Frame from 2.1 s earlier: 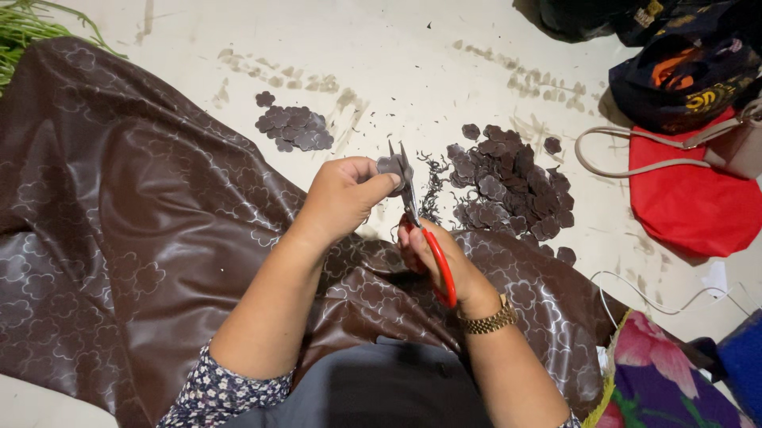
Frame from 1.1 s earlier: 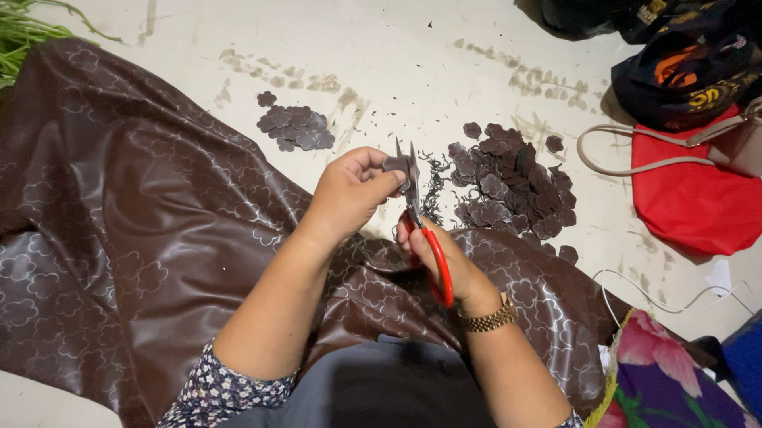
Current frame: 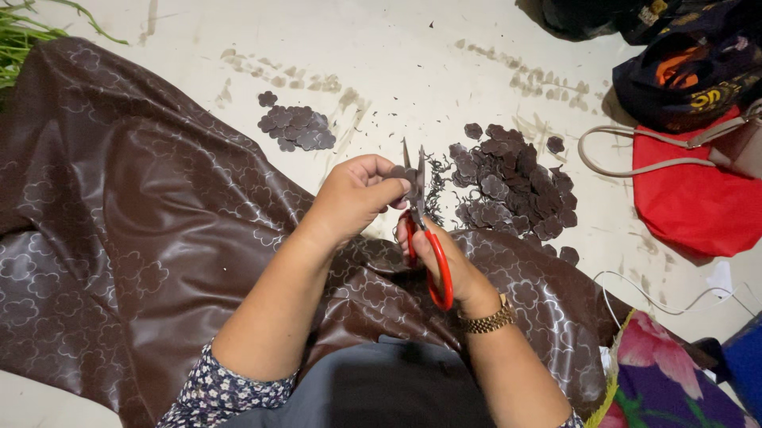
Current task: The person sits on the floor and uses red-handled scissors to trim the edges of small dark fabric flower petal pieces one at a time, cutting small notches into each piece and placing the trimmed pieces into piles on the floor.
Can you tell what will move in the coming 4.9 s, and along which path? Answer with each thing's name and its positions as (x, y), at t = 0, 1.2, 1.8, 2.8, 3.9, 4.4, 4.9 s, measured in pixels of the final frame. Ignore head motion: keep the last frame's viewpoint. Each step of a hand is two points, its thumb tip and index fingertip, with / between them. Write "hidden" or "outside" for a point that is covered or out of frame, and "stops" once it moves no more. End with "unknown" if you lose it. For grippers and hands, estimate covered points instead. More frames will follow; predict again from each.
red-handled scissors: (421, 224) (422, 155) (438, 200) (477, 205) (462, 248) (465, 236) (474, 242)
dark fabric flower piece: (405, 182) (402, 118) (425, 167) (452, 158) (432, 197) (435, 187) (447, 197)
left hand: (405, 187)/(408, 183) (402, 115)/(404, 123) (423, 166)/(423, 168) (453, 154)/(456, 155) (437, 194)/(437, 195) (442, 186)/(440, 185) (455, 199)/(452, 197)
right hand: (420, 238)/(404, 245) (417, 156)/(400, 179) (433, 205)/(421, 221) (470, 208)/(457, 234) (454, 254)/(451, 275) (459, 241)/(448, 260) (470, 245)/(457, 263)

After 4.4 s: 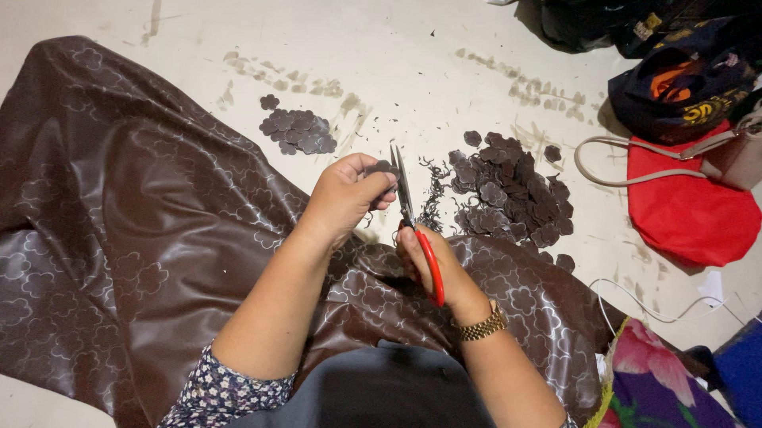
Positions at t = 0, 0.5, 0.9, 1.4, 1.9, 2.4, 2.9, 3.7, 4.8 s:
red-handled scissors: (414, 226) (425, 232) (418, 227) (423, 218) (423, 224) (420, 222) (415, 217) (402, 218) (396, 225)
dark fabric flower piece: (385, 177) (397, 187) (389, 182) (392, 174) (399, 174) (400, 174) (394, 168) (380, 164) (378, 177)
left hand: (391, 176)/(390, 175) (404, 189)/(403, 188) (396, 185)/(395, 181) (398, 178)/(406, 168) (404, 178)/(402, 162) (404, 179)/(397, 163) (400, 175)/(389, 161) (383, 174)/(377, 157) (378, 186)/(373, 165)
right hand: (407, 230)/(400, 249) (419, 235)/(409, 253) (412, 231)/(402, 249) (414, 221)/(406, 235) (415, 229)/(405, 239) (411, 228)/(404, 240) (408, 220)/(401, 237) (395, 219)/(390, 239) (390, 228)/(384, 245)

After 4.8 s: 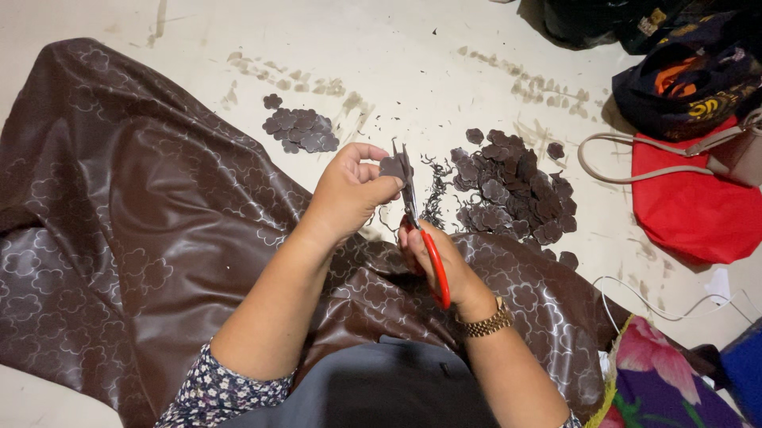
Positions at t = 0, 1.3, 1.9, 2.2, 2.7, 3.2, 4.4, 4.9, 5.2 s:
red-handled scissors: (418, 225) (416, 226) (413, 219) (412, 217) (419, 214) (410, 213) (409, 210) (442, 210) (446, 223)
dark fabric flower piece: (395, 169) (402, 184) (396, 177) (396, 177) (403, 181) (395, 181) (388, 177) (421, 203) (431, 227)
left hand: (397, 179)/(389, 156) (401, 190)/(399, 185) (393, 180)/(395, 179) (396, 179)/(398, 180) (404, 185)/(398, 192) (396, 179)/(396, 180) (384, 175)/(385, 176) (406, 198)/(430, 192) (433, 239)/(448, 209)
right hand: (412, 229)/(404, 248) (412, 238)/(396, 246) (410, 228)/(397, 241) (408, 229)/(395, 240) (414, 219)/(396, 231) (404, 220)/(388, 230) (402, 215)/(395, 235) (440, 207)/(421, 230) (429, 233)/(429, 238)

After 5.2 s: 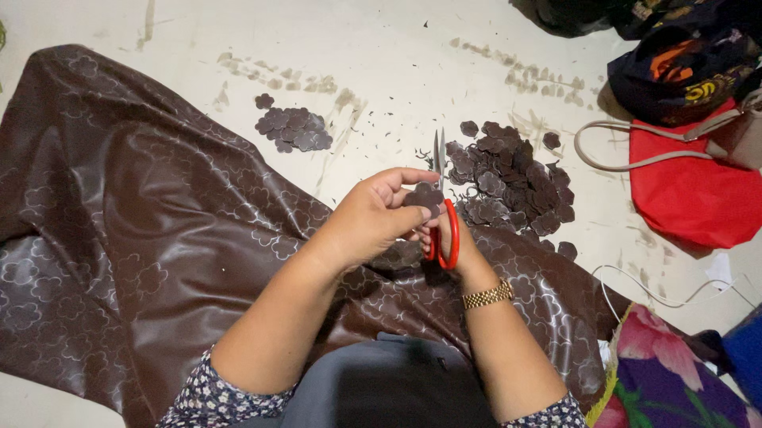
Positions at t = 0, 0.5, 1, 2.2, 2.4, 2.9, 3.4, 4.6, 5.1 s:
red-handled scissors: (442, 202) (442, 208) (431, 230) (422, 223) stops
dark fabric flower piece: (424, 200) (434, 203) (406, 177) (401, 166) (399, 166) (398, 168) (401, 171) (403, 188) (401, 191)
left hand: (426, 212)/(441, 180) (433, 216)/(435, 209) (402, 186)/(400, 173) (402, 177)/(395, 161) (400, 179)/(391, 163) (398, 180)/(391, 165) (403, 182)/(396, 167) (402, 189)/(398, 183) (401, 190)/(402, 189)
right hand: (425, 213)/(425, 219) (426, 209)/(425, 228) (428, 249)/(404, 244) (416, 231)/(407, 245) (415, 229)/(405, 245) (411, 232)/(404, 245) (415, 230)/(406, 245) (416, 245)/(395, 244) (420, 238)/(399, 251)

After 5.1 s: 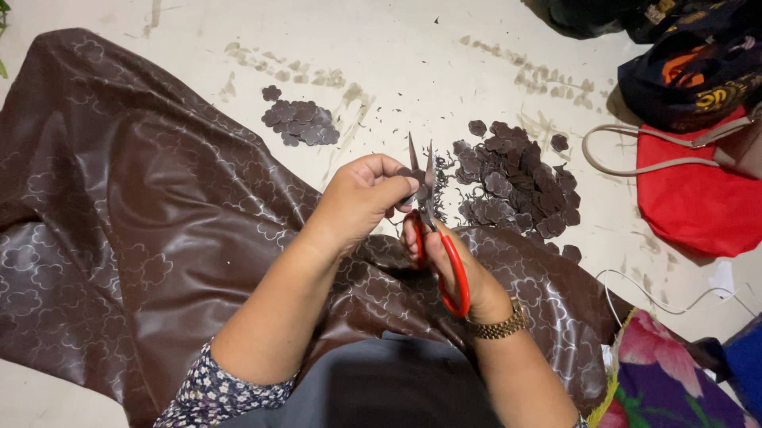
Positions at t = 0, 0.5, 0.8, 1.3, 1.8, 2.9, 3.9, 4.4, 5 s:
dark fabric flower piece: (412, 184) (413, 190) (413, 190) (412, 189) (420, 194) (405, 192) (404, 191) (399, 188) (394, 183)
left hand: (413, 183)/(413, 182) (412, 184)/(414, 189) (412, 186)/(412, 194) (410, 185)/(413, 191) (417, 190)/(416, 196) (403, 183)/(409, 181) (404, 179)/(409, 181) (400, 176)/(404, 178) (399, 174)/(401, 176)

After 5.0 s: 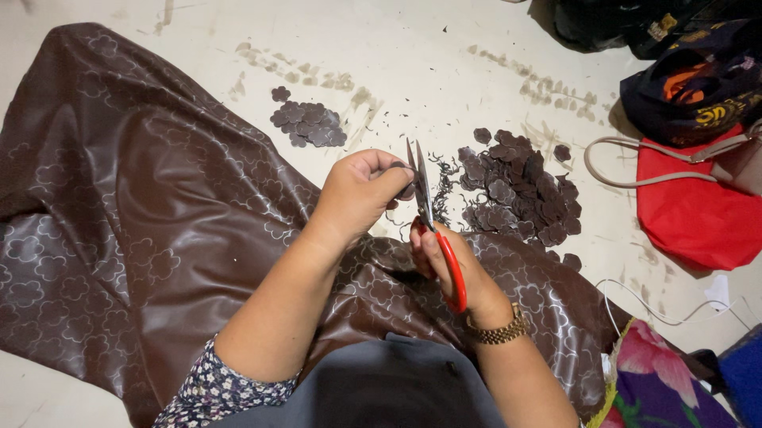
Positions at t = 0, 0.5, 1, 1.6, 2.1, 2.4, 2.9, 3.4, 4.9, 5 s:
red-handled scissors: (430, 225) (429, 225) (429, 223) (446, 214) (523, 201) (512, 204) (599, 220) (581, 215) (602, 128) (609, 117)
dark fabric flower piece: (402, 181) (396, 176) (393, 172) (402, 173) (358, 190) (321, 131) hidden hidden hidden hidden
left hand: (407, 172)/(409, 175) (405, 172)/(402, 169) (401, 173)/(392, 152) (398, 180)/(398, 154) (369, 183)/(363, 180) (322, 111)/(301, 107) (401, 160)/(393, 140) (465, 230)/(459, 189) (484, 126)/(480, 104) (490, 124)/(488, 107)
right hand: (426, 232)/(418, 253) (424, 234)/(414, 252) (421, 230)/(418, 254) (440, 217)/(429, 239) (528, 192)/(500, 219) (517, 192)/(492, 221) (623, 205)/(582, 218) (595, 197)/(563, 215) (527, 147)/(553, 145) (525, 133)/(554, 130)

